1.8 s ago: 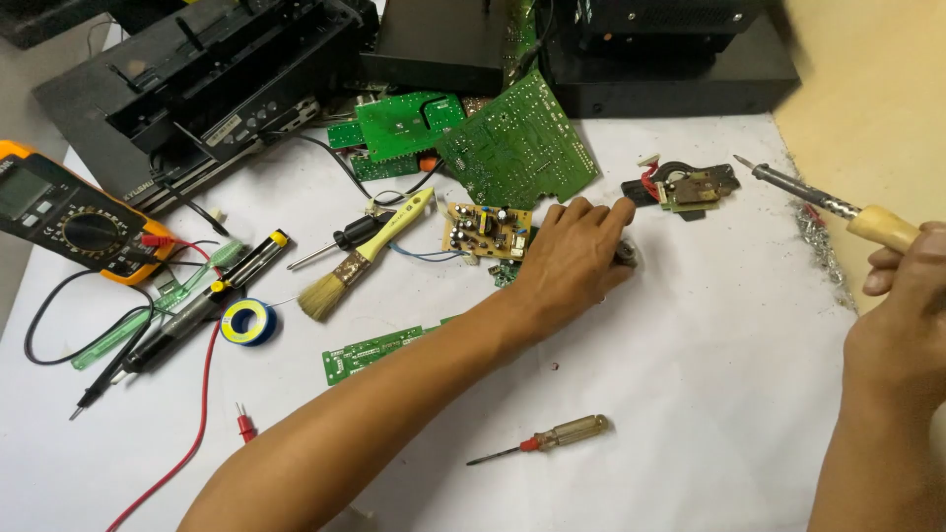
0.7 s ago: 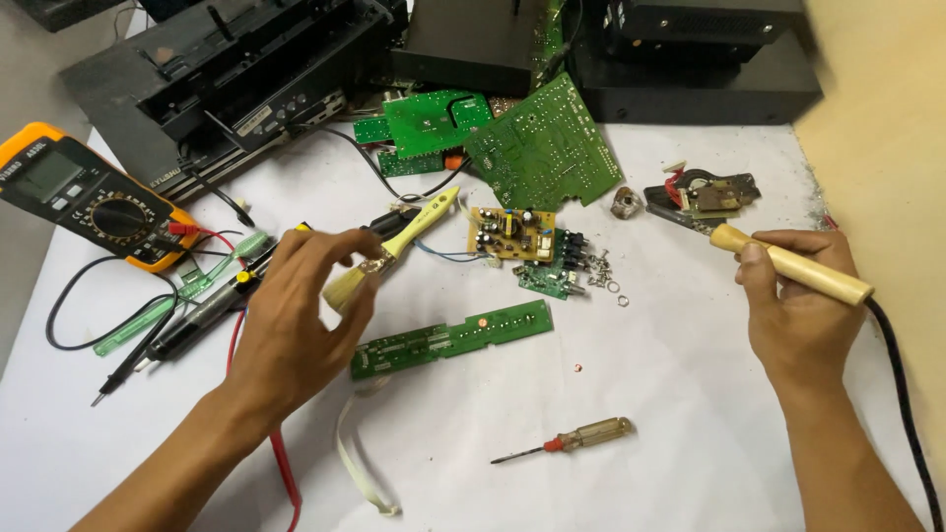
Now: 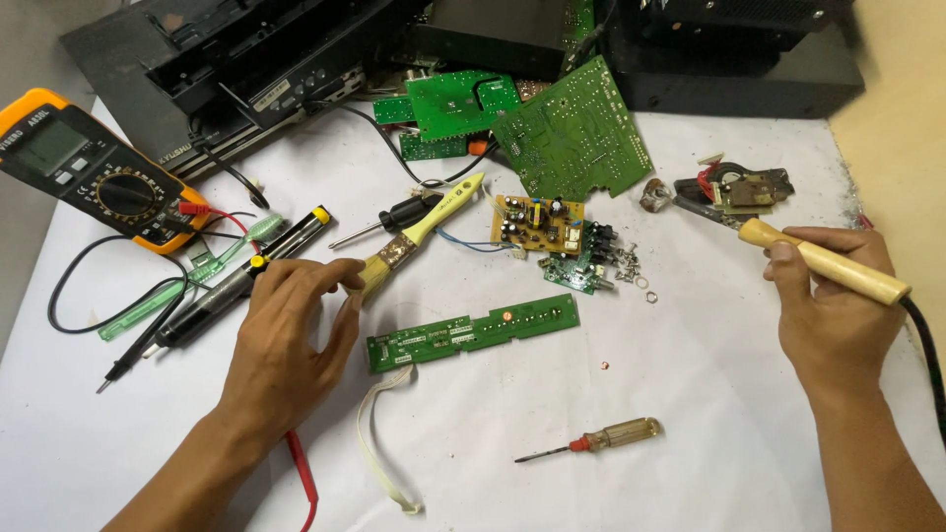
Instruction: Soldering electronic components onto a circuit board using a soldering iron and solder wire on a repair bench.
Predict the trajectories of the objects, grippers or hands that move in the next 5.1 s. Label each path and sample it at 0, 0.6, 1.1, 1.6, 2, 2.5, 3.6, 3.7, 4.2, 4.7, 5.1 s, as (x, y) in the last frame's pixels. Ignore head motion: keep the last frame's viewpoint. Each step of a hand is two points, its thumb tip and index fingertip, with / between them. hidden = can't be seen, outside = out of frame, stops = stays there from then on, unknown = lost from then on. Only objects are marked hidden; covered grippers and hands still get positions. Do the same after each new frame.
wooden-handled soldering iron: (769, 236) (803, 234) (827, 239) (804, 241) (806, 239) (780, 247) (708, 299) (703, 298) (676, 291) (683, 287) (692, 282)
translucent green toothbrush: (188, 281) (188, 281) (188, 281) (188, 281) (188, 281) (188, 281) (175, 197) (222, 205) (476, 280) (489, 273) (471, 263)
left hand: (357, 300)/(357, 270) (363, 303)/(364, 269) (365, 305)/(367, 270) (307, 272)/(306, 247) (245, 246)/(241, 236) (220, 253)/(217, 236) (178, 211)/(167, 189) (230, 228)/(215, 199) (397, 352)/(477, 260) (421, 331)/(488, 256) (416, 319)/(472, 247)
right hand: (784, 237)/(801, 239) (841, 238)/(850, 231) (897, 220)/(863, 241) (870, 230)/(831, 247) (866, 229)/(847, 245) (844, 241)/(819, 254) (749, 307)/(738, 297) (746, 307)/(732, 297) (713, 297)/(705, 291) (725, 284)/(721, 298) (738, 276)/(737, 298)

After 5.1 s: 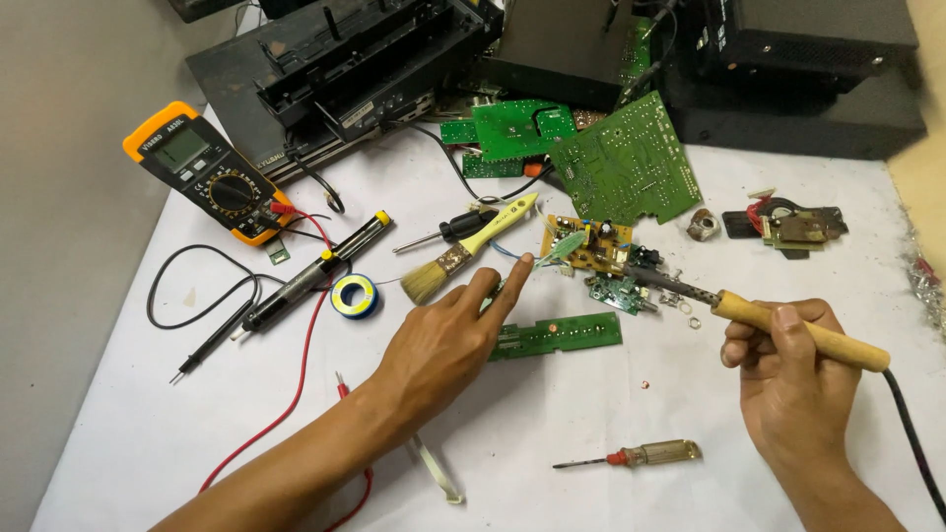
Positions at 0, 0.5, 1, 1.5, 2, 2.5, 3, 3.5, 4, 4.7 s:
wooden-handled soldering iron: (736, 309) (741, 307) (700, 337) (674, 351) (675, 354) (646, 368) (635, 373) (654, 368) (699, 344) (709, 341)
translucent green toothbrush: (525, 273) (526, 277) (486, 255) (504, 278) (494, 276) (483, 288) (486, 287) (480, 271) (503, 281) (510, 279)
left hand: (466, 322)/(525, 259) (468, 318)/(524, 261) (473, 293)/(490, 239) (475, 321)/(502, 266) (440, 332)/(496, 262) (431, 335)/(488, 268) (436, 334)/(488, 270) (424, 335)/(479, 259) (450, 328)/(500, 267) (447, 325)/(507, 265)
right hand: (784, 306)/(782, 327) (790, 304)/(786, 326) (715, 368)/(719, 341) (680, 390)/(685, 363) (682, 398)/(686, 367) (697, 427)/(647, 395) (676, 419)/(644, 395) (704, 440)/(662, 397) (716, 387)/(722, 363) (726, 379)/(734, 356)

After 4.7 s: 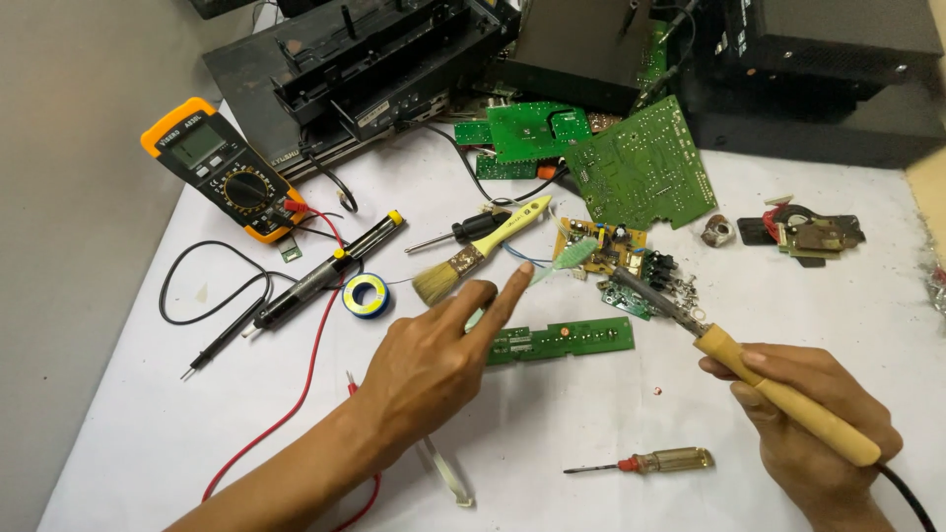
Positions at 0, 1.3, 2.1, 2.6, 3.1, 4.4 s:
wooden-handled soldering iron: (724, 349) (759, 307) (769, 296) (818, 299) (869, 229) (680, 336)
translucent green toothbrush: (526, 282) (478, 251) (302, 235) (307, 256) stops
left hand: (459, 328)/(522, 268) (434, 300)/(487, 240) (300, 246)/(290, 243) (462, 355)/(459, 323) (479, 369)/(489, 332) (488, 357)/(501, 320)
right hand: (742, 388)/(750, 365) (812, 310)/(787, 315) (828, 304)/(801, 308) (890, 306)/(847, 306) (869, 279)/(892, 273) (722, 319)/(708, 329)

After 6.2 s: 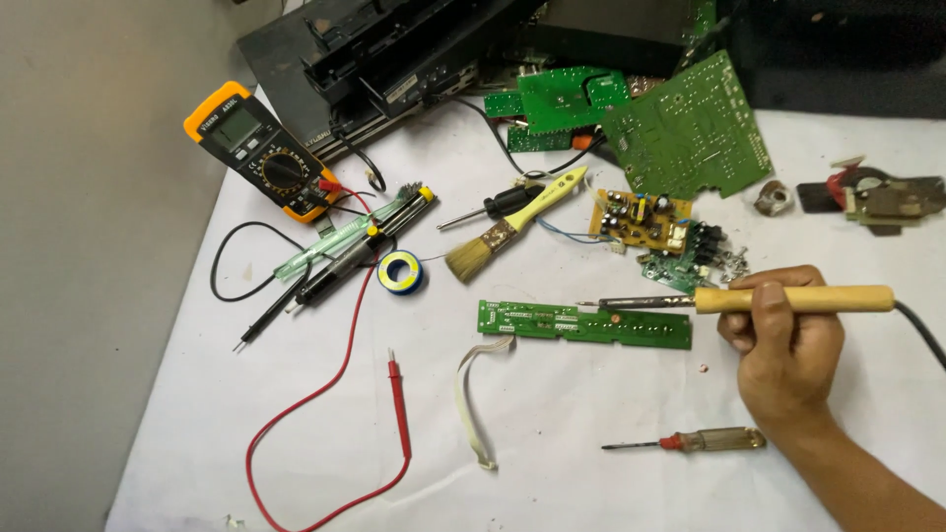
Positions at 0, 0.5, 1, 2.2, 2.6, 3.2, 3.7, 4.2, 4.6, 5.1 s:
right hand: (772, 283)/(752, 294) (774, 282)/(751, 293) (773, 288)/(752, 297) (768, 290)/(753, 307) (759, 289)/(747, 307) stops

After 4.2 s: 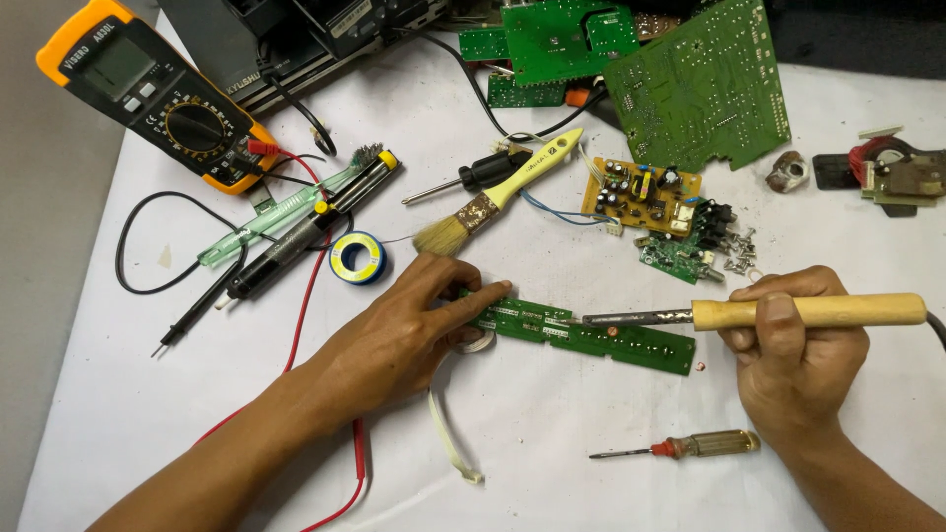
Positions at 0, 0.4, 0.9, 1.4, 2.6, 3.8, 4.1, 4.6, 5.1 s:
right hand: (773, 293)/(752, 307) (780, 291)/(756, 306) (775, 293)/(752, 307) (776, 294)/(755, 308) (780, 287)/(759, 306) (791, 283)/(770, 302) (785, 283)/(763, 303) (778, 286)/(757, 305) (788, 281)/(772, 301)

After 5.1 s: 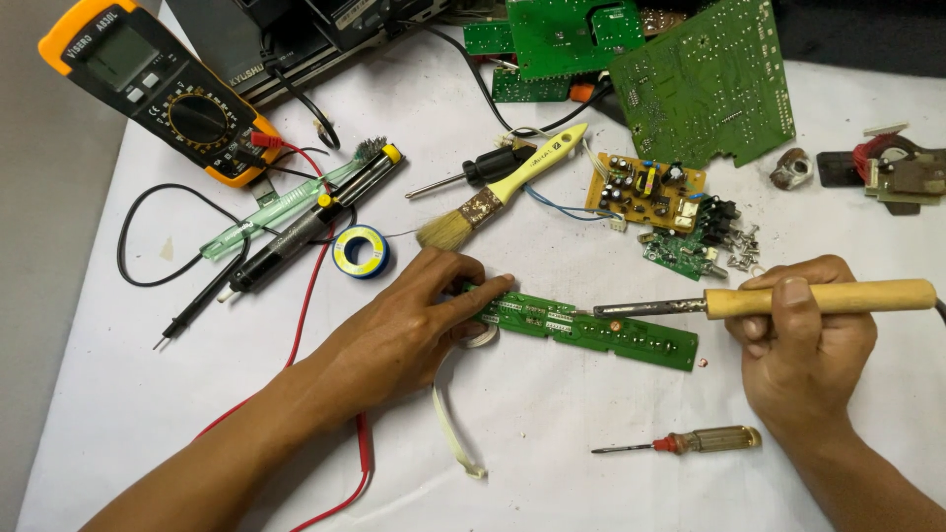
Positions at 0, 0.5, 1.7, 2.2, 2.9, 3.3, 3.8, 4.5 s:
wooden-handled soldering iron: (732, 303) (727, 304) (729, 303) (749, 293) (741, 299) (743, 309) stops
left hand: (483, 324)/(514, 280) (481, 325)/(514, 281) (484, 326)/(514, 282) (481, 332)/(512, 281) (486, 336)/(511, 295) (487, 339)/(510, 301) (487, 338)/(510, 306) (477, 325)/(502, 278)
right hand: (792, 278)/(775, 298) (782, 279)/(768, 298) (786, 279)/(773, 299) (811, 264)/(789, 291) (798, 270)/(782, 296) (803, 277)/(787, 299) stops

